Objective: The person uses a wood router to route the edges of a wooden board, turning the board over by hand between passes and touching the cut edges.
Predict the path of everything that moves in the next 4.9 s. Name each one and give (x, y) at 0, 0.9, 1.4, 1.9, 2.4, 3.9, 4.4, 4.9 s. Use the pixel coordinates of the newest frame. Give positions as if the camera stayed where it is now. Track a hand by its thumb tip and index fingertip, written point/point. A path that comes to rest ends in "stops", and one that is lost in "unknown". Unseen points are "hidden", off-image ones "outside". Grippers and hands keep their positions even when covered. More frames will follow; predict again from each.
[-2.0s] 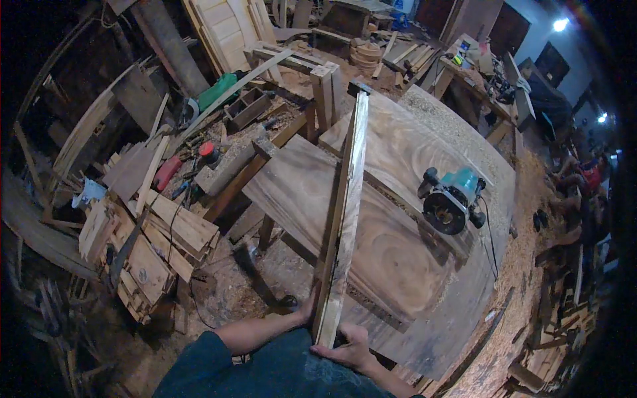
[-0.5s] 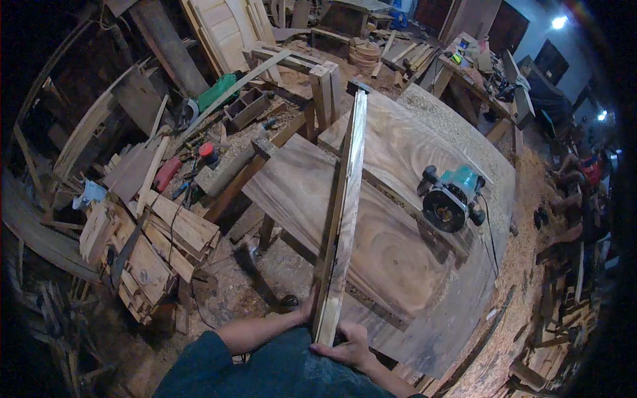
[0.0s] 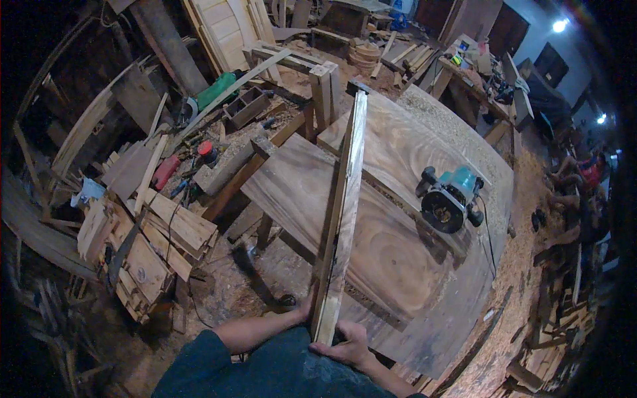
knotty wooden board: (342, 204) (343, 203) (342, 203) (344, 211) (345, 220) (344, 217) (367, 225) (354, 227)
left hand: (315, 281)/(337, 295) (316, 281)/(338, 295) (316, 281)/(338, 297) (311, 284)/(315, 278) (324, 313)/(325, 272) (317, 303)/(316, 277) (325, 315)/(319, 300) (299, 293)/(288, 278)
right hand: (312, 347)/(323, 333) (314, 346)/(322, 331) (314, 345)/(323, 330) (313, 345)/(323, 329) (314, 344)/(327, 327) (318, 343)/(331, 328) (368, 337)/(373, 332) (363, 323)/(365, 321)

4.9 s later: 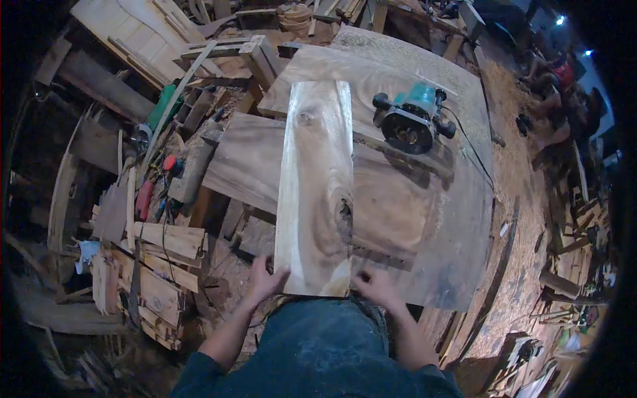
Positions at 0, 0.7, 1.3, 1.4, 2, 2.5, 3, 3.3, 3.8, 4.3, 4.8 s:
teal wood router: (414, 116) (415, 113) (404, 107) (397, 106) (376, 141) (377, 129) (378, 129) (374, 128) (383, 129) stops
left hand: (284, 264)/(270, 252) (375, 96)/(367, 102) (375, 91)/(367, 97) (365, 92)/(358, 97) (350, 99)/(347, 105) (354, 90)/(348, 90) (351, 93)/(345, 94) (352, 95)/(347, 96) (351, 94)/(346, 97) (350, 96)/(345, 99) (349, 98)/(343, 102)
right hand: (358, 274)/(361, 271) (454, 116)/(446, 131) (439, 129)/(441, 128) (428, 132)/(432, 129) (415, 134)/(413, 133) (425, 126)/(420, 127) (432, 124)/(424, 129) (450, 112)/(447, 117) (450, 125)/(451, 122) (463, 154)/(465, 150) (460, 152)/(463, 149)

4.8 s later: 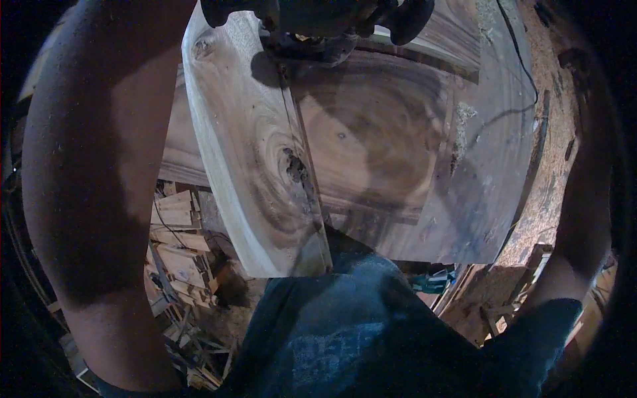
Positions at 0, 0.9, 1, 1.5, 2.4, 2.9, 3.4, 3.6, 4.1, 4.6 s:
teal wood router: (315, 16) (317, 12) (318, 12) (317, 11) outside (188, 29) (176, 26) (180, 25) (181, 23) (170, 25)
left hand: outside/(225, 2) outside outside outside outside (136, 54)/(150, 50) (142, 64)/(143, 62) (144, 65)/(146, 61) (147, 56)/(152, 53) (144, 70)/(145, 65)
right hand: (505, 52)/(506, 44) outside outside outside outside outside outside (282, 16)/(282, 8) (255, 59)/(266, 17) outside

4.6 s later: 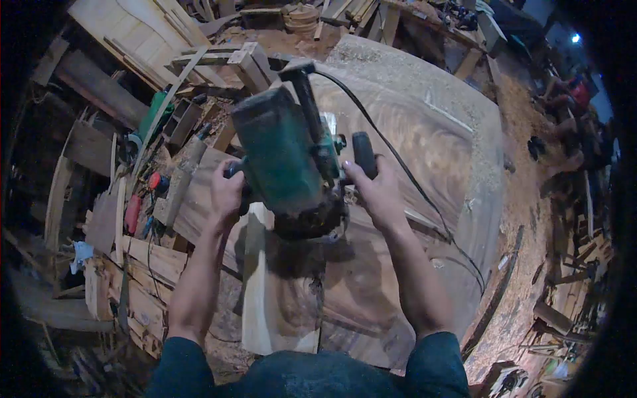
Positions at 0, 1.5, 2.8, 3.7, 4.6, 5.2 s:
teal wood router: (288, 159) (352, 136) (345, 97) (349, 89) (347, 79) (346, 89)
left hand: (246, 169)/(245, 163) (329, 163)/(322, 146) (324, 114)/(313, 108) (319, 120)/(312, 112) (321, 110)/(310, 110) (320, 124)/(312, 118)
right hand: (352, 162)/(360, 163) (409, 139)/(404, 134) (383, 108)/(389, 108) (383, 115)/(388, 117) (381, 101)/(388, 99) (381, 116)/(390, 113)

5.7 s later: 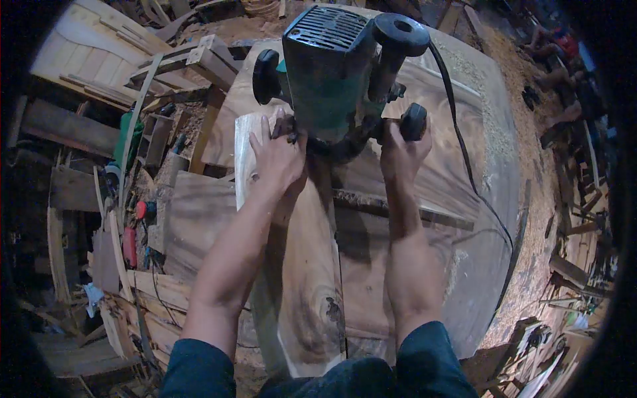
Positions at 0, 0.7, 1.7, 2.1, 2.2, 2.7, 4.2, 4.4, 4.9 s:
teal wood router: (330, 82) (342, 109) (330, 96) (338, 130) (339, 134) (352, 167) (328, 100) (333, 132) (338, 172)
left hand: (303, 133)/(292, 124) (306, 163)/(295, 142) (303, 147)/(295, 133) (309, 182)/(294, 159) (309, 187)/(296, 164) (313, 211)/(298, 184) (304, 151)/(292, 132) (306, 183)/(296, 162) (308, 220)/(300, 197)
right hand: (389, 119)/(399, 117) (398, 153)/(410, 146) (394, 136)/(401, 132) (399, 173)/(409, 163) (399, 178)/(412, 168) (408, 210)/(420, 200) (393, 137)/(401, 133) (398, 176)/(411, 166) (401, 219)/(415, 207)

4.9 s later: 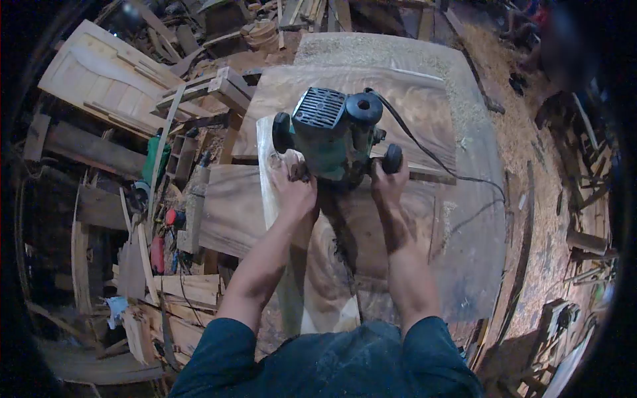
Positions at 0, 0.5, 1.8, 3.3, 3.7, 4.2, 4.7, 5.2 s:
teal wood router: (327, 137) (334, 154) (356, 206) (328, 123) (345, 176) (351, 206) (353, 216) (358, 224)
left hand: (313, 178)/(305, 163) (315, 194)/(305, 174) (323, 238)/(313, 215) (312, 166)/(303, 153) (316, 213)/(308, 197) (318, 239)/(314, 218) (322, 249)/(312, 226) (323, 259)/(317, 237)
right hand: (375, 161)/(385, 152) (382, 177)/(391, 167) (394, 238)/(404, 230) (370, 147)/(379, 142) (382, 209)/(395, 201) (386, 245)/(398, 239) (389, 257)/(400, 254) (395, 268)/(406, 264)

